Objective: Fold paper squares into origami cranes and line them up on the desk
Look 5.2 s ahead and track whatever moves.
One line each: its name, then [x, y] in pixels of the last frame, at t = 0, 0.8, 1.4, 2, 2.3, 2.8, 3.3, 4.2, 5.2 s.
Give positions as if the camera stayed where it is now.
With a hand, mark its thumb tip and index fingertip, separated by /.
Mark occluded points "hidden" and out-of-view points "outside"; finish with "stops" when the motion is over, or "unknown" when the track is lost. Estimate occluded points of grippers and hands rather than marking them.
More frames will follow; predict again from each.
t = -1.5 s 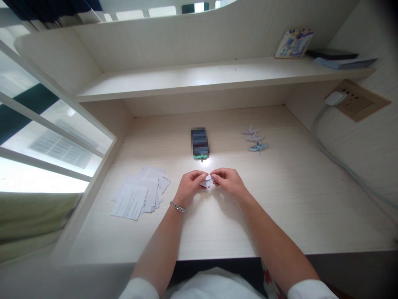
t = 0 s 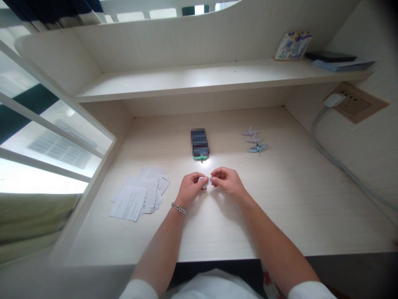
partly folded white origami paper: [206, 182] [208, 182] [207, 185] [208, 184] [209, 185] [208, 182] [213, 187] [212, 184] [207, 182]
left hand: [208, 179]/[208, 180] [207, 178]/[207, 180] [208, 179]/[207, 181] [209, 180]/[209, 182] [208, 182]/[209, 184] [208, 178]/[208, 180] [207, 186]/[210, 188] [204, 185]/[205, 187] [203, 178]/[204, 180]
right hand: [211, 179]/[212, 175] [212, 176]/[211, 180] [212, 179]/[211, 182] [213, 180]/[210, 183] [216, 183]/[213, 186] [211, 177]/[211, 179] [215, 178]/[216, 180] [217, 174]/[218, 177] [216, 182]/[213, 185]

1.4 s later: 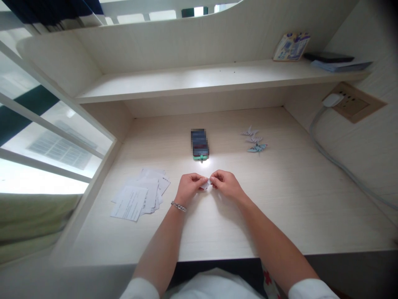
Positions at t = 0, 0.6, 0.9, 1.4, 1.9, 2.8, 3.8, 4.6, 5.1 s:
partly folded white origami paper: [207, 185] [209, 184] [210, 185] [208, 181] [213, 187] [212, 184] [207, 182] [213, 183] [211, 176]
right hand: [212, 179]/[211, 182] [213, 180]/[211, 183] [216, 183]/[213, 186] [212, 177]/[211, 179] [215, 178]/[216, 180] [217, 174]/[218, 177] [216, 182]/[214, 184] [217, 173]/[219, 176] [213, 172]/[213, 167]

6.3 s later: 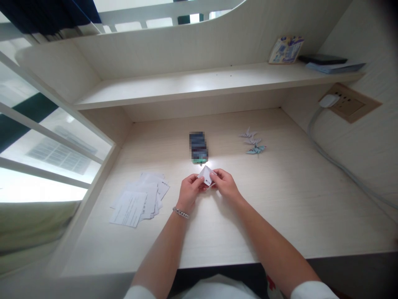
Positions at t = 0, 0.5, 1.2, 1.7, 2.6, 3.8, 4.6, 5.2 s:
partly folded white origami paper: [206, 176] [206, 178] [208, 180] [208, 181] [207, 183] [214, 182] [215, 185] [214, 185]
left hand: [205, 177]/[205, 180] [203, 176]/[204, 179] [204, 178]/[204, 179] [205, 179]/[205, 180] [206, 179]/[202, 175] [208, 185]/[209, 177] stops
right hand: [210, 174]/[209, 176] [210, 174]/[210, 180] [211, 175]/[209, 180] [211, 176]/[210, 181] [211, 183]/[206, 176] [210, 186]/[211, 175] [208, 187]/[209, 182] [206, 188]/[209, 185]

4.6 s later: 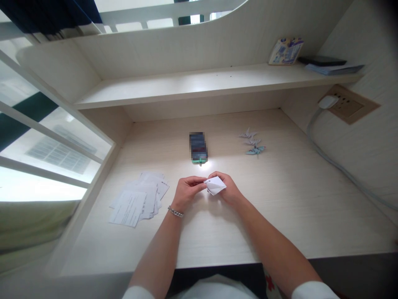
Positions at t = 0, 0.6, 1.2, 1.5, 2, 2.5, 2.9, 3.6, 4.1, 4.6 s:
partly folded white origami paper: [215, 185] [213, 185] [210, 183] [213, 178] [204, 183] [200, 181] [201, 182] [203, 184] stops
left hand: [207, 186]/[207, 180] [206, 187]/[204, 182] [206, 182]/[205, 182] [209, 181]/[207, 181] [204, 181]/[204, 175] [203, 177]/[203, 174] [203, 177]/[203, 174] [207, 182]/[205, 175] stops
right hand: [208, 187]/[208, 182] [206, 188]/[209, 185] [206, 183]/[208, 183] [211, 178]/[213, 182] [206, 183]/[205, 179] [204, 185]/[207, 183] [206, 180]/[206, 185] [207, 181]/[205, 178] stops

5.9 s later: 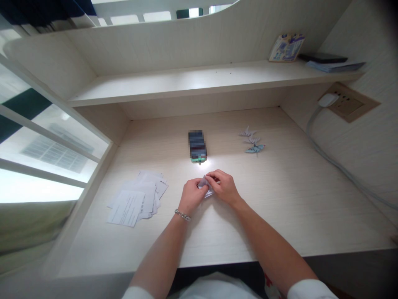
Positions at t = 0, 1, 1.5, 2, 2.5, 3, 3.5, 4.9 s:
left hand: [207, 187]/[209, 189] [207, 188]/[210, 186] [206, 182]/[208, 180] [207, 180]/[205, 172] [204, 186]/[206, 171] [210, 185]/[207, 172] [208, 184]/[205, 173] [208, 182]/[207, 179]
right hand: [209, 178]/[205, 178] [215, 171]/[212, 173] [210, 177]/[205, 177] [209, 180]/[204, 175] [211, 182]/[205, 177] [210, 178]/[206, 175] [212, 181]/[204, 177] [209, 179]/[205, 180]

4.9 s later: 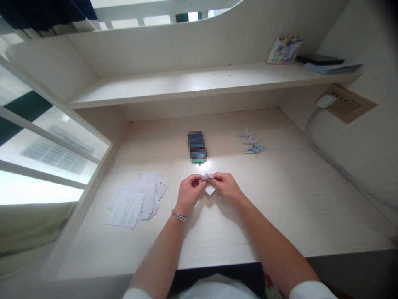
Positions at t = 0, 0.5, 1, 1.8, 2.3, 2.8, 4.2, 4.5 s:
partly folded white origami paper: [208, 184] [211, 182] [211, 183] [210, 183] [208, 184] [207, 185] [209, 196] [210, 195]
left hand: [207, 183]/[206, 180] [206, 182]/[207, 177] [207, 183]/[209, 177] [207, 183]/[206, 180] [207, 182]/[207, 178] [207, 182]/[206, 180] [210, 193]/[210, 196] [210, 192]/[209, 195]
right hand: [208, 180]/[205, 181] [209, 179]/[208, 179] [209, 180]/[208, 180] [209, 180]/[204, 178] [208, 179]/[203, 176] [207, 181]/[205, 181] [213, 182]/[211, 178] [214, 177]/[212, 174]

